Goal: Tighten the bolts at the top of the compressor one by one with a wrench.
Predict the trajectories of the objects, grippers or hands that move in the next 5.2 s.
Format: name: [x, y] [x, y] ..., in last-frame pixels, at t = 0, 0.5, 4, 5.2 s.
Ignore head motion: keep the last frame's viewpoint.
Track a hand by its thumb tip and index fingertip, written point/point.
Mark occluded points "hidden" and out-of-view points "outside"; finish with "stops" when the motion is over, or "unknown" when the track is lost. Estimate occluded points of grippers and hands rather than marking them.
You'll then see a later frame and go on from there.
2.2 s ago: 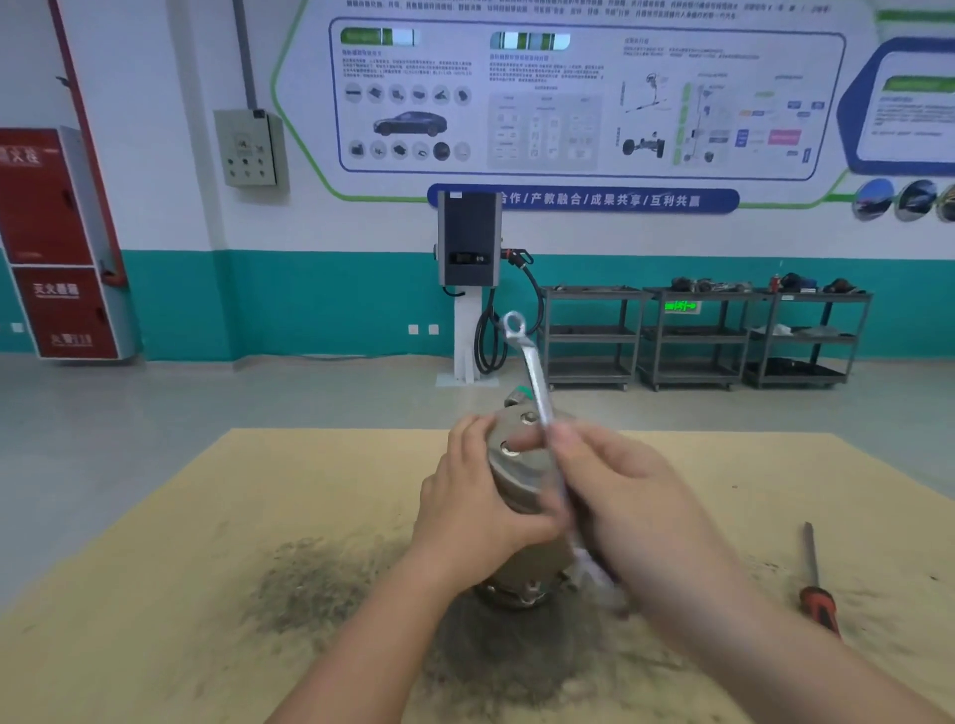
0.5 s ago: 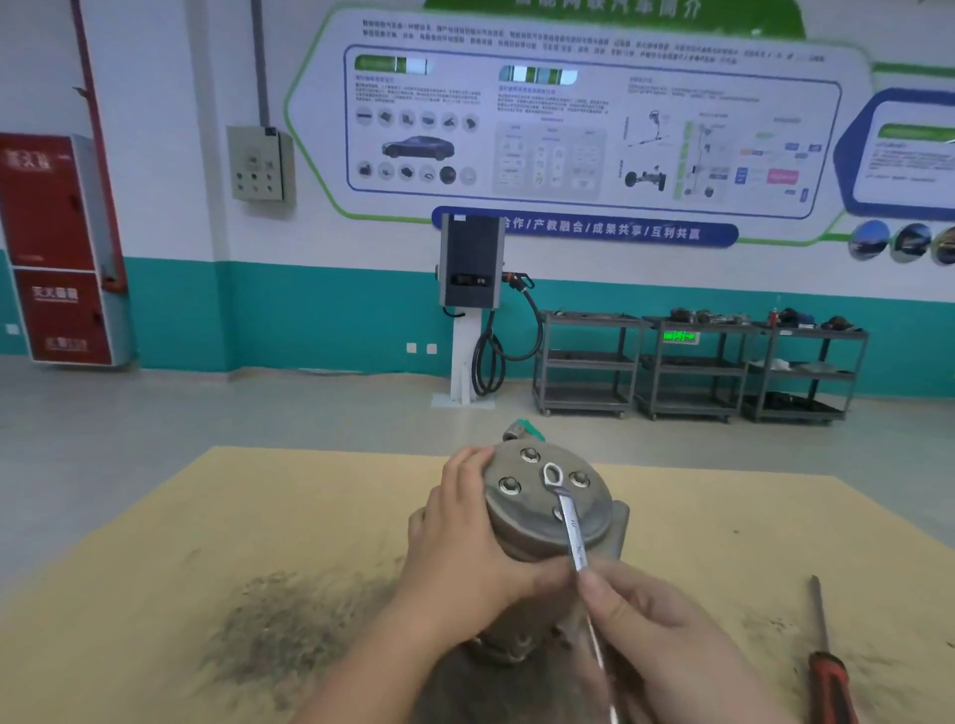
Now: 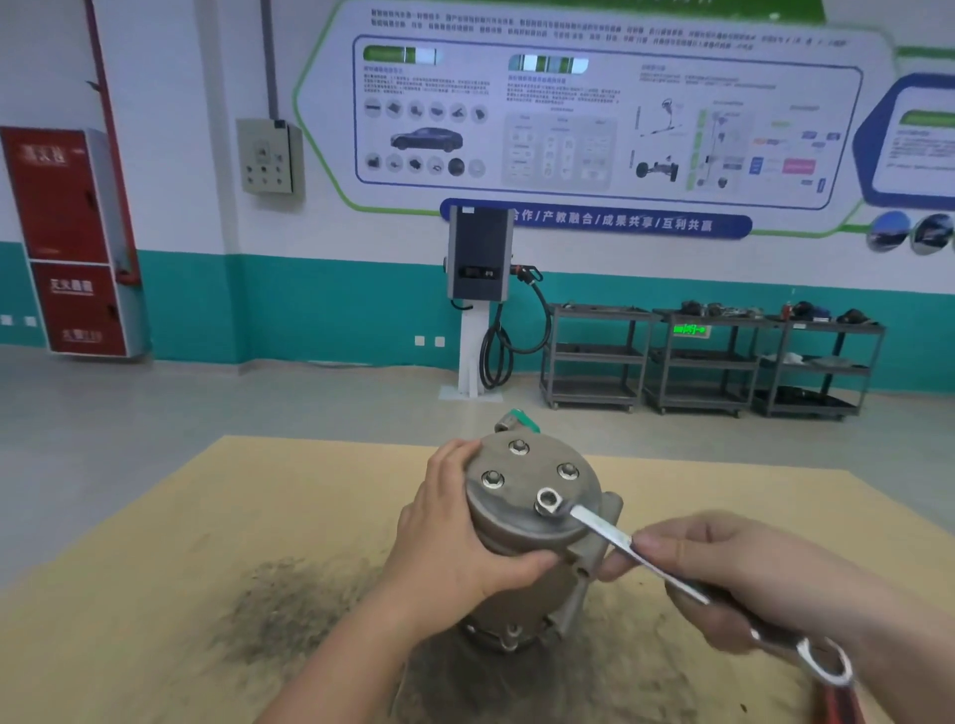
grey metal compressor: [531, 540] [529, 541] [519, 543] [500, 535]
silver double-ended ring wrench: [686, 587] [603, 625] [636, 548] [648, 493]
left hand: [560, 572]/[491, 438] [570, 565]/[477, 446] [547, 599]/[448, 461] [533, 607]/[427, 463]
right hand: [629, 545]/[596, 578] [528, 605]/[542, 638] [603, 563]/[582, 590] [631, 490]/[656, 530]

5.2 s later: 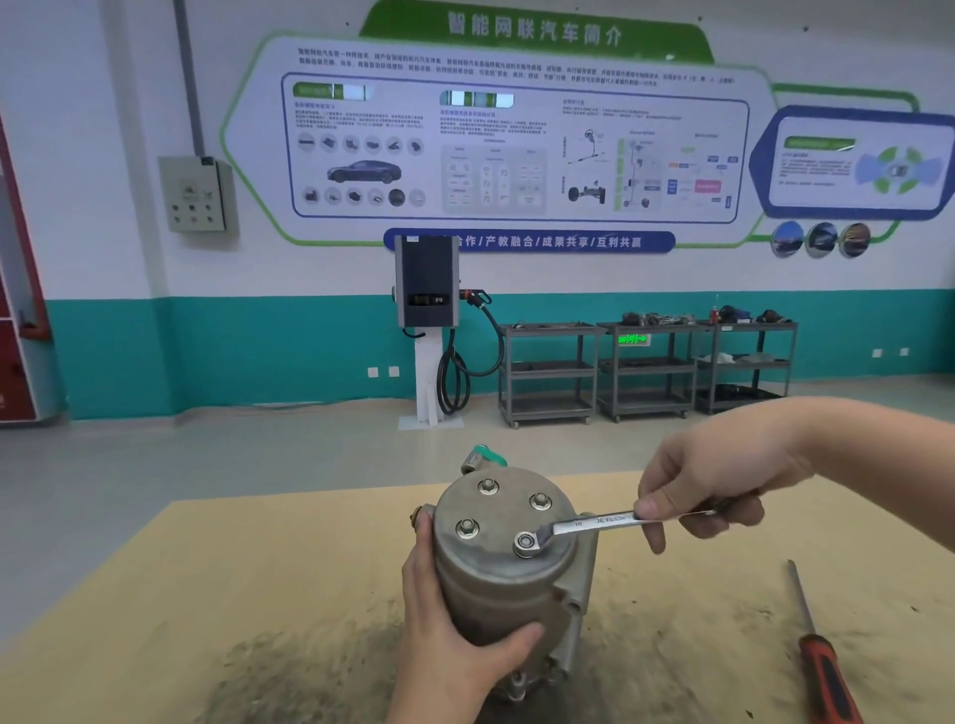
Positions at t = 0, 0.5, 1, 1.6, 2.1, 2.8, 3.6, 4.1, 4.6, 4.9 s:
silver double-ended ring wrench: [645, 517] [622, 522] [591, 529] [681, 584] [656, 515] [589, 478] [571, 633] [422, 543] [592, 546] [606, 533]

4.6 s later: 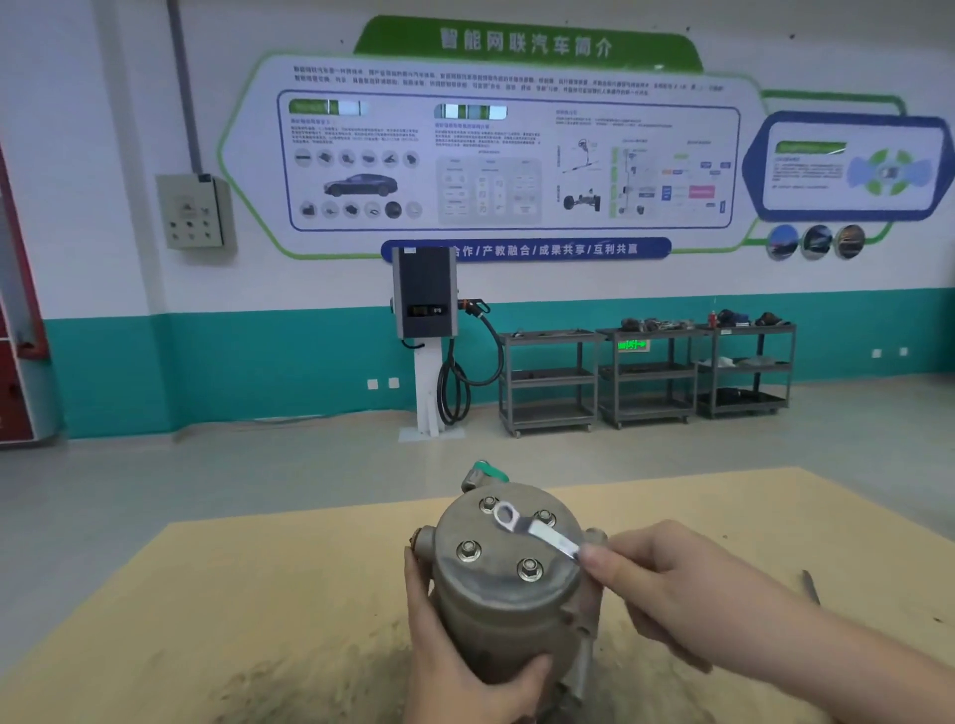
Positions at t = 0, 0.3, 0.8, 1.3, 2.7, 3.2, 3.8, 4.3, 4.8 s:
grey metal compressor: [507, 600] [503, 604] [516, 602] [492, 602] [519, 599] [529, 596] [533, 594] [531, 600] [533, 603]
silver double-ended ring wrench: [604, 567] [618, 552] [634, 523] [617, 518] [652, 505] [645, 558] [653, 546] [653, 559] [653, 561]
left hand: [551, 684]/[405, 540] [558, 697]/[438, 541] [561, 688]/[442, 539] [540, 678]/[440, 550] [567, 696]/[468, 561] [455, 511]/[449, 483] [471, 530]/[470, 525] [463, 523]/[465, 527] [454, 509]/[460, 525]
right hand: [569, 538]/[585, 607] [572, 537]/[599, 587] [588, 531]/[642, 561] [563, 531]/[639, 533] [608, 495]/[664, 548] [605, 541]/[613, 566] [606, 531]/[622, 567] [611, 546]/[623, 585] [610, 556]/[654, 602]

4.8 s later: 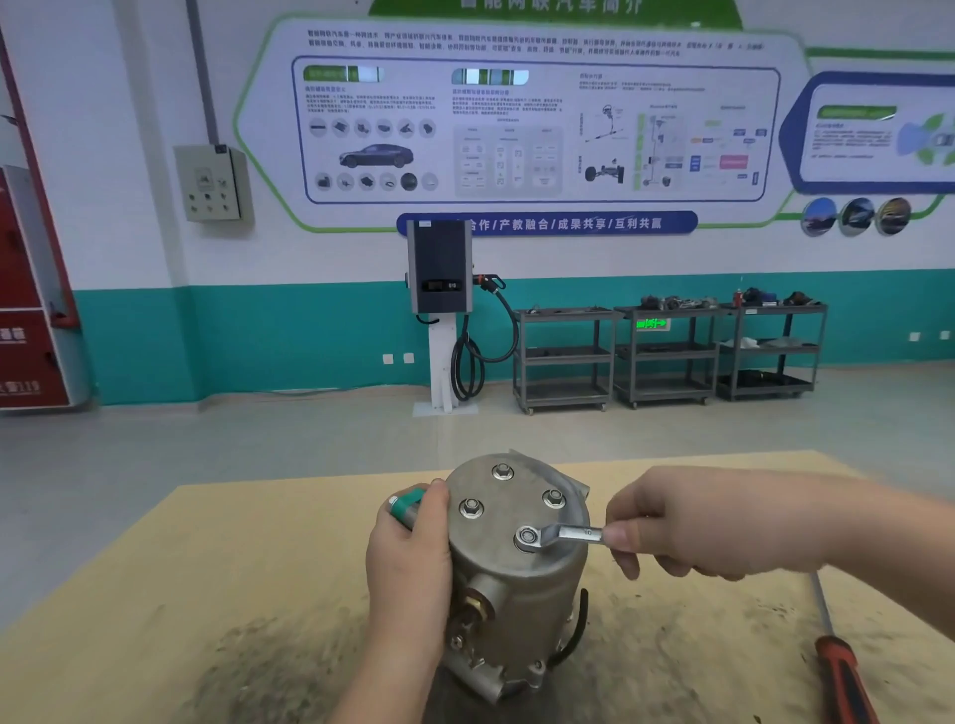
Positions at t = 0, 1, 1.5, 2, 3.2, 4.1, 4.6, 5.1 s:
grey metal compressor: [513, 575] [524, 570] [524, 563] [514, 567] [522, 568] [517, 573] [502, 579] [457, 570]
silver double-ended ring wrench: [634, 537] [641, 531] [683, 508] [664, 493] [646, 520] [655, 500] [657, 427] [617, 703]
left hand: [437, 479]/[445, 495] [438, 484]/[400, 473] [492, 484]/[479, 457] [485, 497]/[480, 460] [478, 502]/[457, 492] [522, 547]/[462, 467] [495, 537]/[454, 481] [524, 498]/[454, 435]
right hand: [591, 530]/[632, 579] [588, 516]/[618, 566] [638, 498]/[658, 544] [623, 497]/[648, 533] [587, 510]/[624, 566] [604, 498]/[646, 539] [611, 424]/[654, 479] [563, 587]/[517, 678]

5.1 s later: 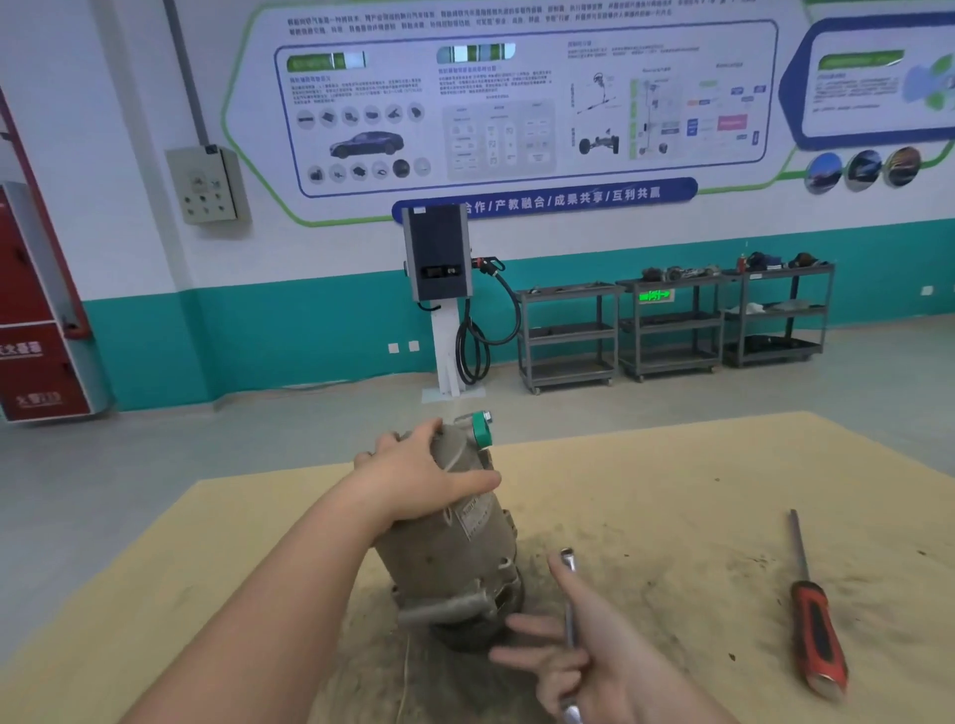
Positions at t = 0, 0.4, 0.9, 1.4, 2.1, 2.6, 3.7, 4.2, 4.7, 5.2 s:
grey metal compressor: [448, 537] [459, 529] [450, 533] [447, 541] [536, 549] [519, 558] [477, 567] stops
silver double-ended ring wrench: [570, 634] [669, 556] [665, 609] [668, 608] [668, 608] [668, 608] [594, 518] [516, 538] [589, 556] [617, 525]
left hand: [504, 469]/[441, 416] [499, 448]/[463, 410] [488, 456]/[440, 413] [494, 490]/[436, 405] [524, 665]/[442, 500] [434, 710]/[359, 529] [447, 567]/[433, 556] [396, 539]/[387, 520] [444, 560]/[419, 485] [467, 572]/[434, 484]
right hand: [546, 548]/[508, 630] [673, 580]/[651, 575] [633, 580]/[622, 594] [504, 535]/[438, 549] [618, 505]/[583, 491] [525, 531]/[562, 489] [575, 536]/[584, 547] [488, 565]/[499, 543] [599, 572]/[604, 576] [579, 561]/[533, 531]

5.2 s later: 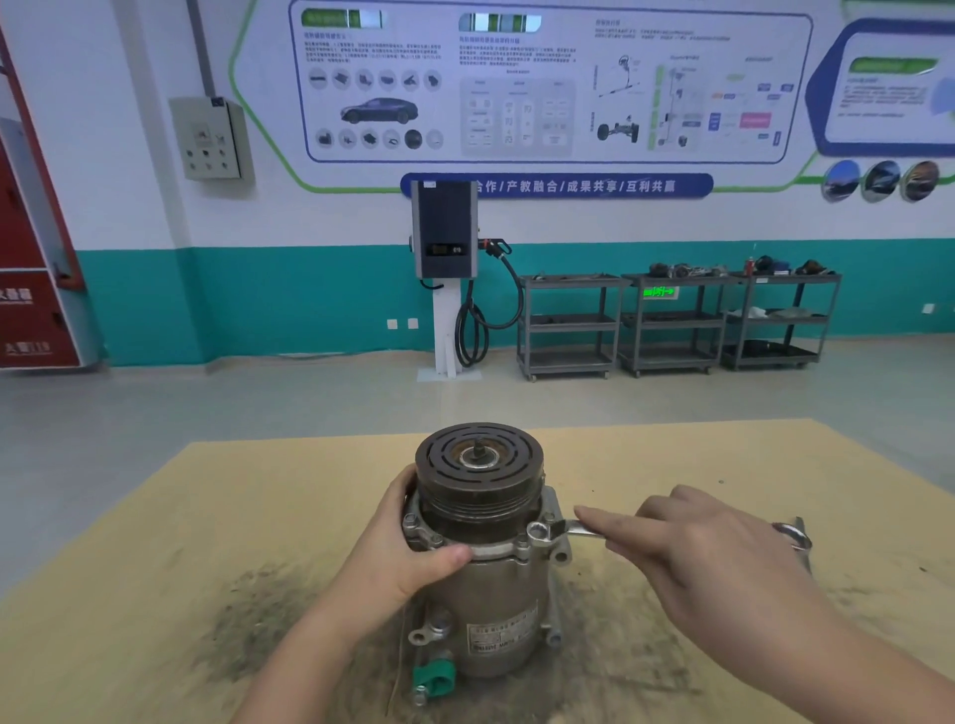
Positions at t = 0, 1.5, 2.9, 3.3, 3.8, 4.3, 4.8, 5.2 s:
grey metal compressor: [480, 555] [462, 558] [457, 568] [470, 534] [469, 535] [461, 569] [462, 568] [464, 577]
silver double-ended ring wrench: [664, 531] [562, 607] [623, 553] [592, 517] [614, 501] outside [607, 517] [683, 647]
left hand: [476, 561]/[443, 466] [550, 563]/[384, 507] [493, 635]/[382, 497] [533, 552]/[527, 542] [527, 566]/[519, 538] [500, 640]/[397, 497] [485, 635]/[391, 487] [494, 638]/[407, 492]
right hand: [595, 558]/[550, 524] [524, 519]/[520, 523] [560, 550]/[608, 584] [539, 518]/[577, 548] [577, 481]/[568, 476] [474, 647]/[469, 642] [600, 495]/[606, 483] [638, 554]/[622, 564]

